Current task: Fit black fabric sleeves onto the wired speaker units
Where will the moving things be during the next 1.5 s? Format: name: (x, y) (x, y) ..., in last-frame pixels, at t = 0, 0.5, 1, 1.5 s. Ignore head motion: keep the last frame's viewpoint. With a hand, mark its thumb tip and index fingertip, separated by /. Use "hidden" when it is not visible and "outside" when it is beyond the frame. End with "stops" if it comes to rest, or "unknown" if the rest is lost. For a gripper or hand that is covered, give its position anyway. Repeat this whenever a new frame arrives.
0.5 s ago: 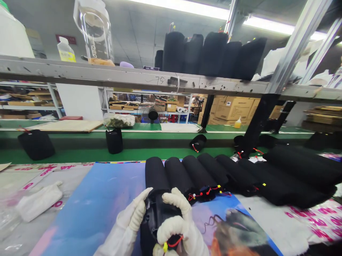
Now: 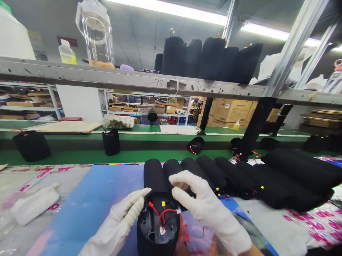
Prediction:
left hand: (143, 199)/(149, 190) (137, 203)/(144, 190) (135, 195)/(143, 185) (150, 194)/(154, 195)
right hand: (173, 192)/(169, 186) (164, 191)/(161, 181) (175, 176)/(167, 173) (162, 196)/(154, 192)

